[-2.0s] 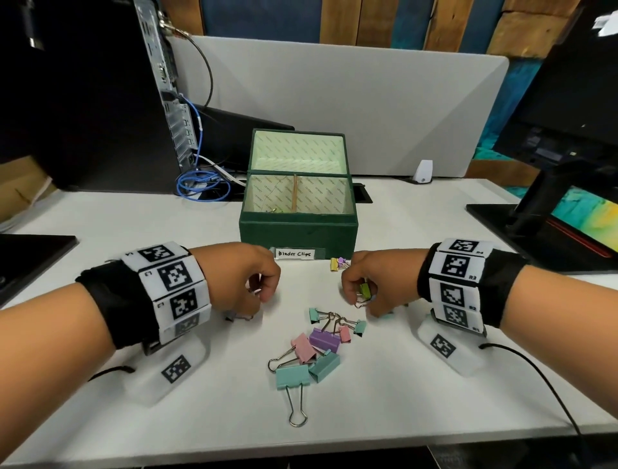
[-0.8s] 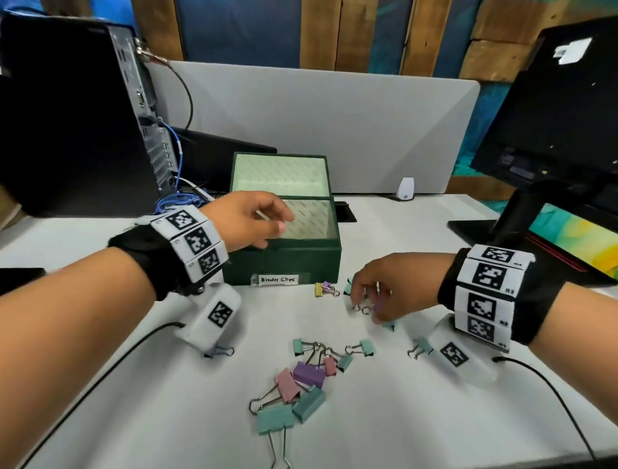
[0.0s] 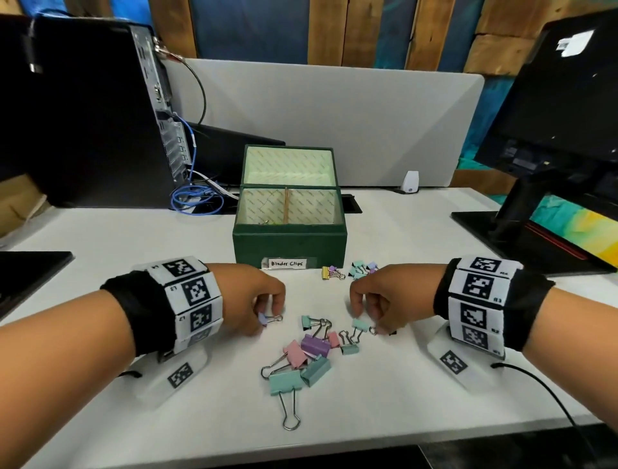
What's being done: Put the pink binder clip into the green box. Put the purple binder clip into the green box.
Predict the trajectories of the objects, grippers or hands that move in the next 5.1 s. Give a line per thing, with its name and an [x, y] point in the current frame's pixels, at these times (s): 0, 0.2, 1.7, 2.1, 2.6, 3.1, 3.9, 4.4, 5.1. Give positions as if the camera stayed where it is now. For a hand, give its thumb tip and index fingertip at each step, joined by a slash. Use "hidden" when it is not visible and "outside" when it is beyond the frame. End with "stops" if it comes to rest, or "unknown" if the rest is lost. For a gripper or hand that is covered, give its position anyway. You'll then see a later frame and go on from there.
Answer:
large purple binder clip: [315, 346] [315, 346] [315, 346] [315, 346] [315, 346] [315, 346] [315, 346] [315, 346] [322, 322]
large pink binder clip: [295, 354] [295, 354] [295, 354] [295, 354] [295, 354] [295, 354] [295, 354] [295, 354] [269, 319]
large teal binder clip: [286, 382] [286, 382] [286, 382] [286, 382] [286, 382] [286, 382] [286, 382] [286, 382] [277, 337]
small teal binder clip: [306, 322] [306, 322] [280, 327] [279, 332] [276, 331] [268, 292] [307, 188] hidden hidden
small pink binder clip: [334, 339] [334, 339] [339, 329] [343, 325] [348, 319] [346, 306] hidden hidden hidden
small teal binder clip: [361, 324] [357, 322] [345, 309] [346, 308] hidden hidden hidden hidden hidden
small teal binder clip: [350, 348] [350, 348] [346, 317] [346, 312] hidden hidden hidden hidden hidden
left hand: [264, 326]/[280, 315] [302, 320]/[319, 300] [277, 327]/[299, 317] [279, 337]/[281, 325] [273, 330]/[270, 319] [262, 299]/[261, 289] [311, 196]/[305, 187] [288, 324]/[293, 312] [278, 347]/[290, 324]
right hand: [374, 330]/[355, 316] [353, 335]/[345, 308] [340, 336]/[324, 332] [337, 333]/[338, 329] [348, 329]/[338, 322] [348, 313]/[348, 303] [338, 206]/[329, 195] [336, 335]/[301, 322] [334, 319]/[320, 308]

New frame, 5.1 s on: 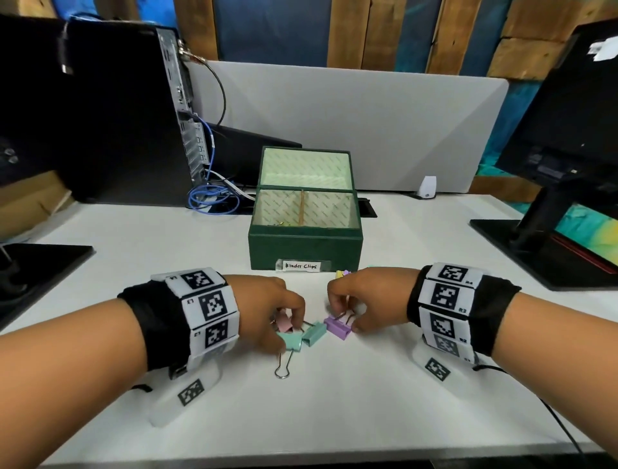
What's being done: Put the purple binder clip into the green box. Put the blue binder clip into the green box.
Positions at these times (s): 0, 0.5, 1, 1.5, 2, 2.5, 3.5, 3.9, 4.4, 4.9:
large purple binder clip: [337, 328] [345, 317] [317, 214] [272, 220] stops
large pink binder clip: [283, 322] [275, 311] hidden hidden hidden hidden hidden hidden hidden hidden
large teal binder clip: [291, 340] [283, 334] [275, 323] [264, 267] hidden hidden hidden hidden hidden hidden
large teal binder clip: [314, 334] [314, 334] [314, 334] [314, 334] [314, 334] [321, 325] [276, 172] [283, 191] hidden hidden
left hand: [291, 351]/[304, 328] [277, 328]/[295, 320] [276, 343]/[286, 323] [267, 281]/[276, 275] [275, 184]/[295, 180] [321, 334]/[340, 319] [275, 178]/[273, 165] [290, 199]/[293, 184] [350, 286]/[360, 266] [352, 299]/[363, 274]
right hand: [349, 325]/[334, 313] [349, 325]/[344, 306] [323, 223]/[317, 207] [336, 252]/[326, 244] [387, 300]/[381, 299] [396, 320]/[379, 305] [294, 178]/[301, 172] [343, 225]/[340, 223] [384, 312]/[370, 262] [386, 308]/[363, 262]

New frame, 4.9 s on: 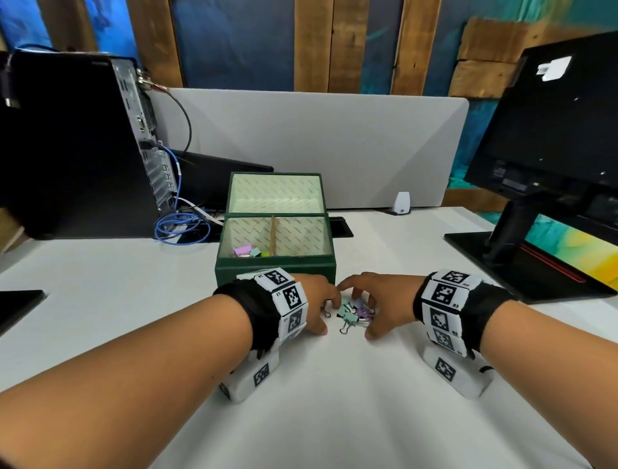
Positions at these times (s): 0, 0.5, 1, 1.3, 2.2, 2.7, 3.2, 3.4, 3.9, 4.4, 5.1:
medium purple binder clip: [365, 312] [390, 292] [251, 202] [239, 255] stops
small teal binder clip: hidden [334, 324] [334, 324] [334, 324] [334, 324] [350, 319] [331, 315] [322, 336] [311, 328] [311, 336] [293, 333]
small teal binder clip: hidden [370, 327] [370, 327] [370, 327] [370, 327] [370, 327] [370, 327] [373, 312] hidden hidden hidden
small purple binder clip: hidden hidden [379, 325] [379, 325] [379, 325] [379, 325] [379, 325] [379, 325] [379, 325] [388, 337] [307, 216]
left hand: [328, 330]/[339, 301] [314, 320]/[332, 311] [288, 327]/[303, 321] [290, 328]/[307, 322] [344, 255]/[352, 238] [347, 342]/[362, 310] [325, 335]/[337, 327] [311, 333]/[319, 329] [309, 338]/[319, 325] [307, 340]/[316, 335] [286, 337]/[292, 325]
right hand: [363, 338]/[338, 288] [371, 294]/[372, 294] [259, 214]/[258, 198] [319, 229]/[313, 229] [359, 321]/[354, 312] [358, 325]/[362, 309] [364, 319]/[356, 313] [363, 304]/[355, 304] [317, 218]/[308, 215] [390, 348]/[381, 333] [309, 220]/[305, 203]

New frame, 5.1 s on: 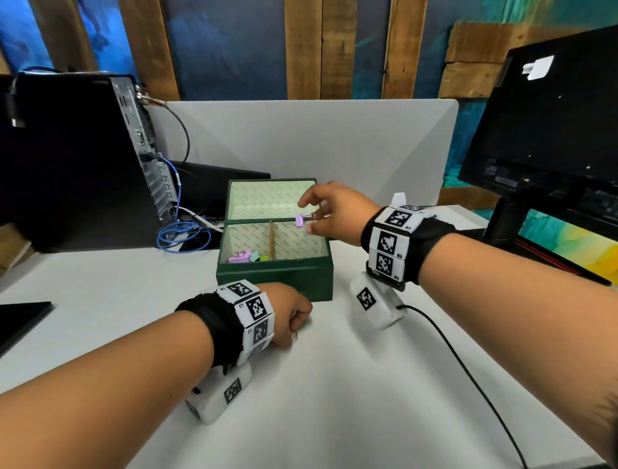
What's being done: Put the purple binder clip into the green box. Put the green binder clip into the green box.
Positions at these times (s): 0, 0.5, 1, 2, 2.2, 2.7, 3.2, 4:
green box with hinged lid: [274, 263] [274, 263] [274, 263] [274, 263] [275, 287] [262, 287] [264, 292] [256, 192]
small teal binder clip: [294, 334] [288, 325] [280, 344] hidden hidden hidden hidden hidden
left hand: [287, 338]/[292, 326] [283, 334]/[307, 322] [274, 345]/[276, 334] [246, 271]/[237, 221] [249, 285]/[238, 228] [248, 257]/[200, 214] [225, 246]/[214, 228] [236, 237]/[227, 214]
right hand: [306, 224]/[301, 207] [326, 270]/[313, 252] [328, 280]/[316, 262] [342, 226]/[339, 220] [322, 215]/[336, 211] [329, 166]/[327, 173] [314, 270]/[311, 228] [305, 246]/[300, 211]

